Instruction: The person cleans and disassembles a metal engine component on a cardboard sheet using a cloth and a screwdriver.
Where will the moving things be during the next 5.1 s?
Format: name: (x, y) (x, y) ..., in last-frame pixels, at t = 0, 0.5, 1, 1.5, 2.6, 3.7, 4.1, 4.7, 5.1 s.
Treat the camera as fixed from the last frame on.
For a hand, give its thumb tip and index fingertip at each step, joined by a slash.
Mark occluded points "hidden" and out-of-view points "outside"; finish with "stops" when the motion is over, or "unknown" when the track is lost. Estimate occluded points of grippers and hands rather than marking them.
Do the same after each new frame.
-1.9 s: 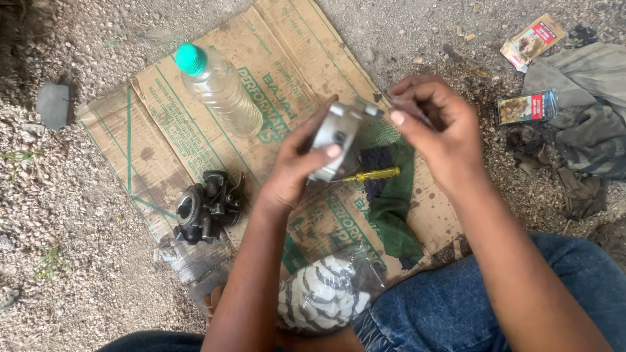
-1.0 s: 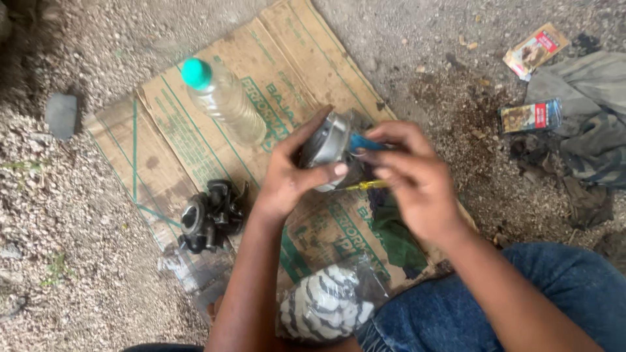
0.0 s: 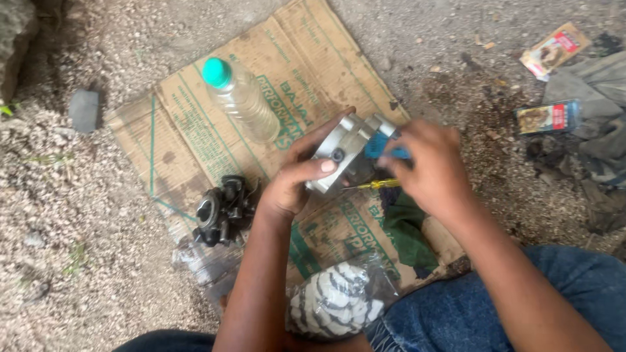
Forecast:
round silver metal engine housing: (347, 154) (339, 156) (340, 160) (341, 164) (347, 168) (353, 167) (350, 165) (344, 162) (346, 161)
blue sandpaper piece: (385, 147) (389, 144) (377, 131) stops
yellow-handled screwdriver: (375, 185) (365, 171) (357, 159) (354, 161) hidden (391, 140) (401, 137) (380, 146) (377, 147)
left hand: (326, 169)/(348, 119) (303, 134)/(340, 130) (307, 134)/(343, 140) (313, 135)/(346, 149) (322, 136)/(352, 152) (330, 139)/(344, 160) (325, 136)/(341, 157) (313, 134)/(331, 142) (316, 134)/(332, 143)
right hand: (383, 168)/(391, 150) (408, 141)/(407, 140) (365, 167)/(358, 151) (361, 166)/(356, 155) (359, 167)/(356, 159) (383, 156)/(369, 145) (373, 149)/(362, 144) (362, 159)/(354, 151) (363, 162)/(354, 155)

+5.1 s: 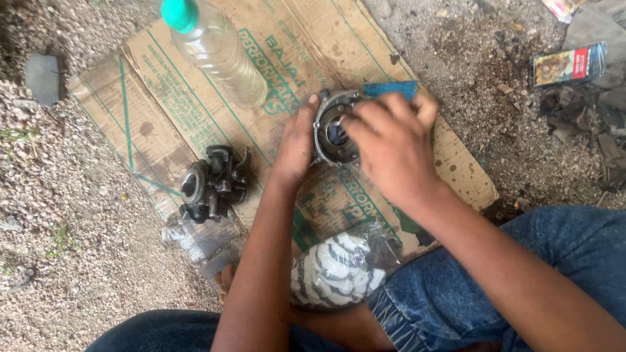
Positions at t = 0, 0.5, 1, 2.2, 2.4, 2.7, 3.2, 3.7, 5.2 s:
yellow-handled screwdriver: (379, 110) (377, 110) hidden (355, 119) (351, 124) (350, 125) (351, 119) (351, 116) (349, 122)

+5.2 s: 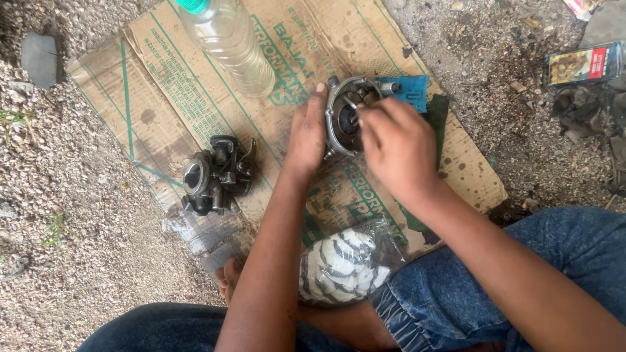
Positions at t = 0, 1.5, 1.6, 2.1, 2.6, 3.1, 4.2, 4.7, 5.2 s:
round silver metal engine housing: (354, 115) (348, 104) (338, 99) (342, 104) (346, 110) (349, 109) (350, 108) (347, 96) (350, 102)
yellow-handled screwdriver: (362, 115) (363, 137) (361, 132) (359, 140) (357, 141) (357, 139) (356, 140) (452, 97) (411, 117)
left hand: (316, 85)/(339, 96) (300, 83)/(331, 90) (291, 83)/(323, 84) (297, 80)/(332, 94) (314, 87)/(332, 107) (317, 88)/(332, 111) (319, 88)/(333, 109) (325, 101)/(323, 100) (329, 110)/(333, 97)
right hand: (363, 126)/(359, 116) (357, 140)/(353, 134) (360, 138)/(357, 131) (356, 141)/(356, 136) (353, 144)/(356, 139) (357, 145)/(357, 139) (357, 148)/(360, 143) (433, 108)/(426, 92) (413, 132)/(402, 110)

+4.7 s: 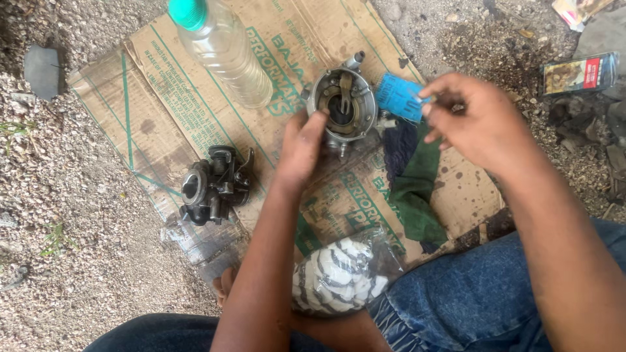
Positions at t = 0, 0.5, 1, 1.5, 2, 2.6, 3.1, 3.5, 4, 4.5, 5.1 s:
round silver metal engine housing: (342, 105) (346, 111) (354, 115) (359, 117) (368, 118) (369, 118) (367, 113) (355, 114) (353, 118) (341, 114) (344, 114)
yellow-handled screwdriver: (445, 106) (405, 126) (398, 135) (397, 139) (397, 145) (397, 145) (387, 140) (386, 147) (421, 125) (419, 137) (414, 141)
left hand: (321, 110)/(319, 109) (325, 119)/(329, 106) (338, 127)/(334, 107) (343, 130)/(336, 105) (367, 129)/(350, 101) (368, 116)/(348, 96) (360, 112)/(341, 93) (349, 106)/(327, 93) (341, 105)/(321, 101) (324, 101)/(323, 104) (330, 101)/(321, 107)
right hand: (427, 116)/(419, 101) (407, 140)/(396, 119) (402, 146)/(396, 128) (398, 148)/(400, 130) (400, 157)/(398, 144) (407, 159)/(401, 144) (401, 152)/(395, 147) (391, 168)/(392, 160) (415, 132)/(417, 118) (417, 145)/(419, 133) (417, 152)/(421, 141)

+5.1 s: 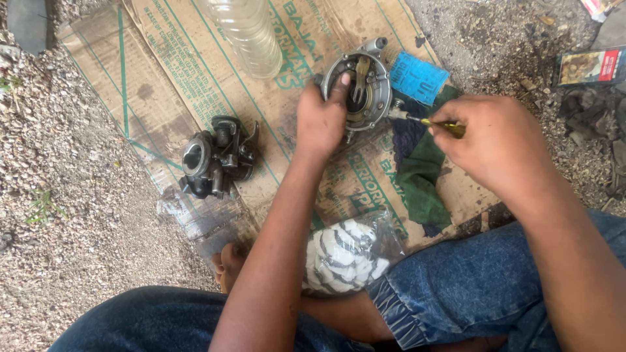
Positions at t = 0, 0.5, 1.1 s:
right hand: (432, 134)/(437, 123) (425, 119)/(435, 120) (427, 125)/(436, 124)

